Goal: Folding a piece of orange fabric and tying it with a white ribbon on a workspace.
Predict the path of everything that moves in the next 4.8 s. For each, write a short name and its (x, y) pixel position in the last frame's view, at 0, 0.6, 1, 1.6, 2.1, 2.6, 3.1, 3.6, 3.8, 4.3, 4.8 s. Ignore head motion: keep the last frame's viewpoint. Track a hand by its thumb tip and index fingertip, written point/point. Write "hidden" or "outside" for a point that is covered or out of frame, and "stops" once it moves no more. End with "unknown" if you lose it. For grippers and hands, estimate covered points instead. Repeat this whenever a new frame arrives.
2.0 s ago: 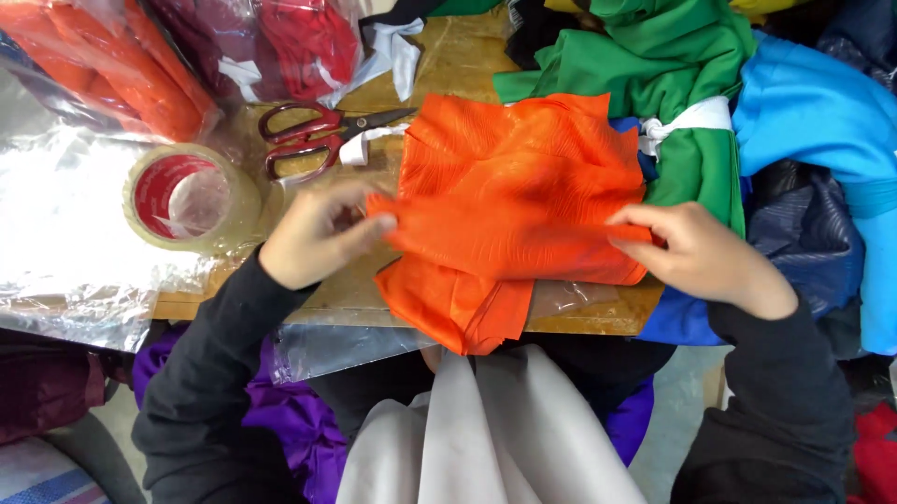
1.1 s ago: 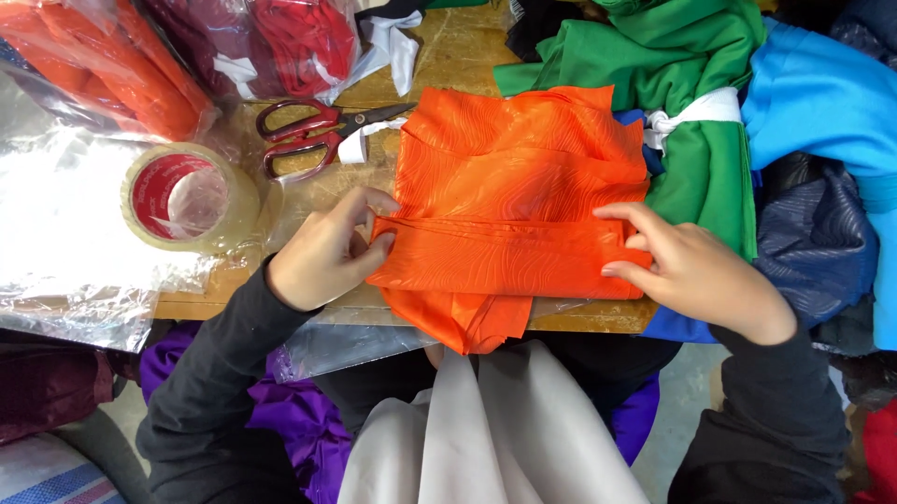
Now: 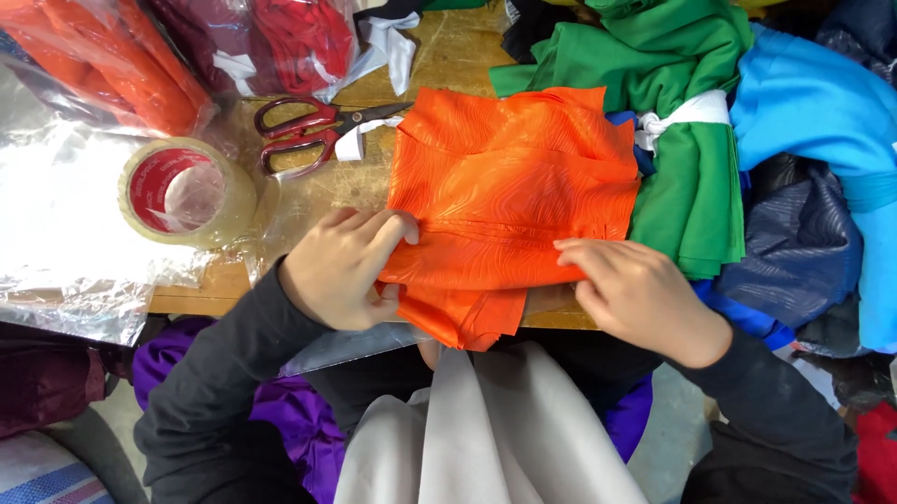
orange fabric with wavy pattern: (510, 193) (515, 175) (514, 170) (514, 164) (519, 159) (513, 147) (508, 157) (514, 153) (516, 150) stops
left hand: (388, 289)/(401, 241) (395, 188)/(393, 194) (397, 184)/(387, 166) (448, 249)/(452, 195) (436, 222)/(450, 184) (434, 145)/(426, 124) (419, 181)/(411, 151) (423, 200)/(442, 157) (407, 190)/(436, 153) (413, 151)/(408, 130) (437, 199)/(478, 135)
right hand: (584, 274)/(561, 258) (604, 210)/(602, 194) (604, 203)/(617, 171) (552, 239)/(543, 209) (578, 225)/(568, 199) (611, 160)/(596, 137) (601, 157)/(589, 132) (599, 183)/(574, 147) (610, 175)/(585, 148) (616, 123)/(617, 109) (592, 173)/(555, 127)

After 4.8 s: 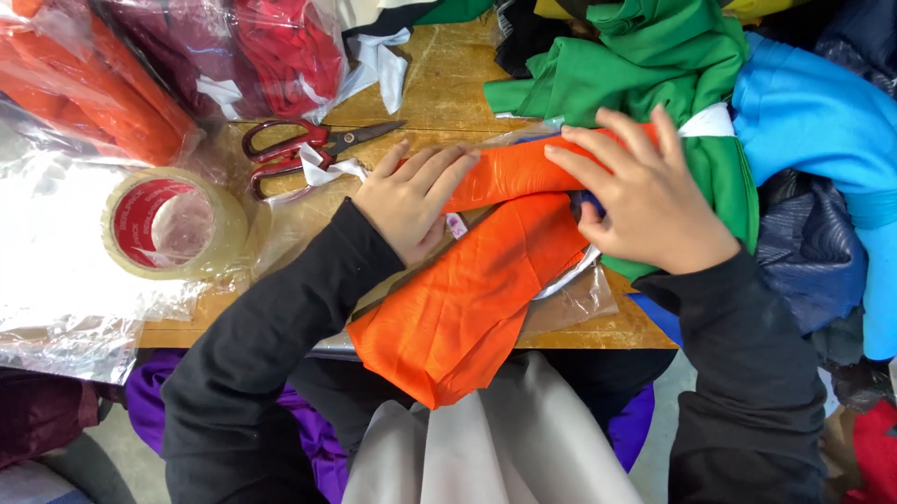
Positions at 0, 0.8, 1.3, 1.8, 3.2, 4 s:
orange fabric with wavy pattern: (519, 168) (482, 131) (463, 150) (475, 145) stops
plain orange fabric: (469, 294) (469, 294) (469, 294) (453, 308) (486, 247) (497, 248)
left hand: (434, 221)/(475, 158) (391, 110)/(416, 99) (321, 142)/(353, 95) (471, 232)/(467, 185) (397, 250)/(380, 222) (424, 274)/(439, 227)
right hand: (592, 194)/(554, 149) (544, 121)/(537, 125) (549, 140)/(525, 145) (524, 251)/(501, 219) (553, 277)/(561, 261) (592, 222)/(564, 206)

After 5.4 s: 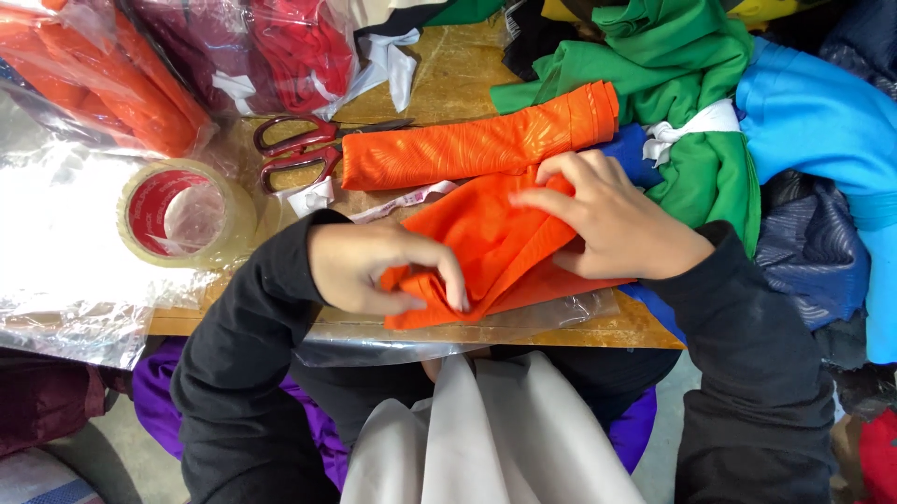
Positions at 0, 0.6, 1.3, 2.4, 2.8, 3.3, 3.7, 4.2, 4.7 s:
plain orange fabric: (498, 249) (505, 242) (536, 150) (507, 185) (506, 182) (504, 166) stops
left hand: (422, 296)/(457, 303) (405, 274)/(425, 227) (350, 234)/(401, 242) (386, 251)/(396, 225) (443, 292)/(435, 251) (403, 230)/(409, 201) (394, 213)/(397, 186) (445, 209)/(439, 212) (474, 240)/(468, 217)
right hand: (566, 245)/(520, 194) (605, 229)/(589, 219) (683, 226)/(659, 226) (585, 251)/(578, 240) (566, 275)/(553, 255) (601, 223)/(585, 199) (601, 204)/(587, 205) (571, 229)/(583, 211) (547, 243)/(553, 214)

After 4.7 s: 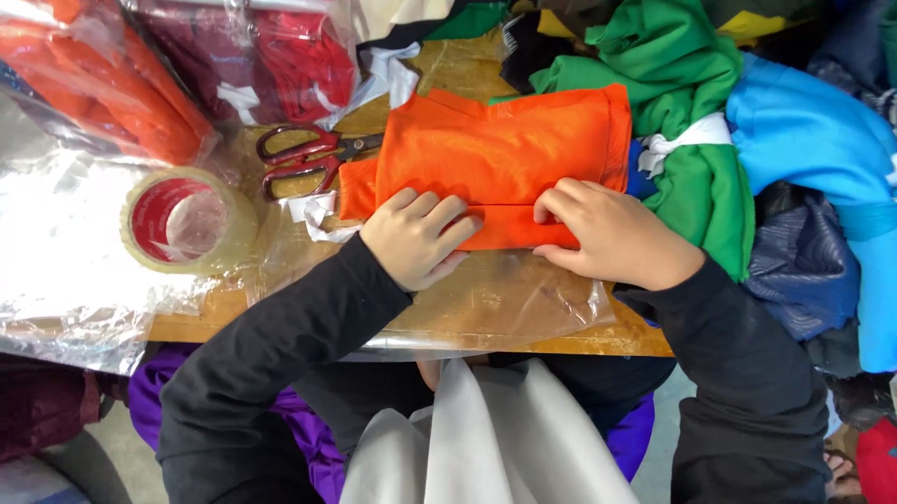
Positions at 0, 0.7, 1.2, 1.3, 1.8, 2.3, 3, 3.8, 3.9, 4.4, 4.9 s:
plain orange fabric: (502, 168) (500, 174) (498, 198) (497, 199) (499, 176) (497, 190) (490, 189) (490, 173) (487, 169) (485, 166) (479, 167)
left hand: (471, 247)/(466, 224) (399, 247)/(390, 211) (379, 258)/(380, 270) (381, 265)/(383, 272) (379, 232)/(372, 221) (373, 254)/(358, 249) (385, 225)/(363, 220) (395, 237)/(403, 202) (388, 218)/(390, 184) (372, 179)/(376, 155) (397, 208)/(380, 162)
right hand: (543, 250)/(549, 222) (549, 237)/(551, 210) (614, 273)/(605, 268) (614, 285)/(605, 279) (619, 222)/(598, 214) (617, 221)/(603, 213) (597, 223)/(600, 205) (561, 208)/(549, 187) (566, 193)/(558, 169) (562, 167)/(577, 152) (548, 198)/(527, 162)

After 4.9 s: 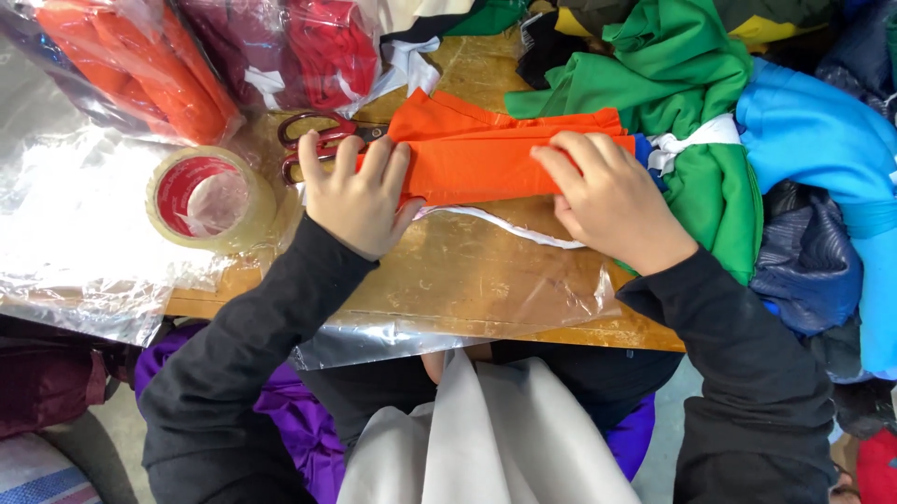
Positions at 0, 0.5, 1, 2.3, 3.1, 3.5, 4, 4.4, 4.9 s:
orange fabric with wavy pattern: (372, 168) (372, 168) (372, 168) (372, 168) (372, 168) (372, 168) (470, 200) (473, 193) (473, 191)
plain orange fabric: (493, 157) (493, 155) (501, 183) (500, 134) (467, 132) (470, 172) (472, 165) (476, 151) (473, 154)
left hand: (412, 195)/(399, 148) (381, 148)/(385, 137) (393, 200)/(389, 161) (417, 118)/(444, 107) (352, 119)/(382, 105) (376, 193)/(390, 169) (390, 180)/(383, 130) (388, 157)/(381, 114) (385, 163)/(377, 129)
right hand: (559, 190)/(541, 154) (584, 155)/(577, 128) (599, 191)/(590, 161) (573, 124)/(556, 110) (576, 135)/(543, 104) (550, 171)/(536, 157) (560, 161)/(548, 130) (569, 146)/(561, 113) (565, 149)/(554, 120)

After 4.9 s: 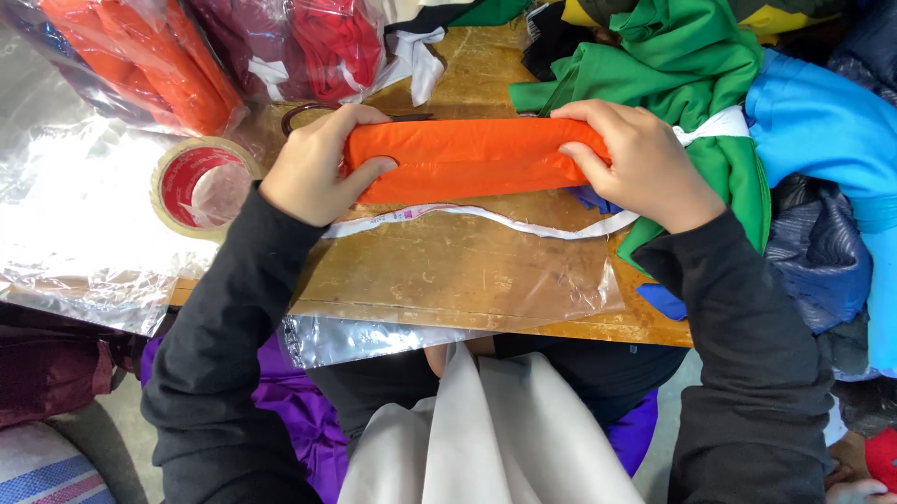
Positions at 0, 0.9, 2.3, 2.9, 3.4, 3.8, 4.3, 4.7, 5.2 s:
orange fabric with wavy pattern: (476, 185) (476, 190) hidden (481, 194) (475, 204) (470, 212) (464, 190) (482, 207) hidden
plain orange fabric: (476, 148) (475, 157) (489, 163) (476, 166) (470, 180) (470, 181) (473, 163) (496, 183) (477, 219)
long white ribbon: (479, 213) (479, 213) (479, 213) (491, 229) (474, 240) (471, 245) (449, 246) (431, 245) (443, 239)
left hand: (389, 157)/(380, 123) (386, 158)/(385, 148) (457, 181)/(439, 169) (456, 244)/(442, 218) (407, 253)/(389, 243) (414, 251)/(399, 242) (531, 294)/(538, 246) (519, 287)/(511, 231) (385, 246)/(348, 216)
right hand: (569, 144)/(559, 114) (551, 152)/(546, 156) (530, 180)/(545, 171) (473, 179)/(479, 132) (473, 209)/(469, 163) (474, 203)/(465, 179) (459, 156)/(469, 143) (481, 144)/(483, 163) (473, 188)/(493, 206)

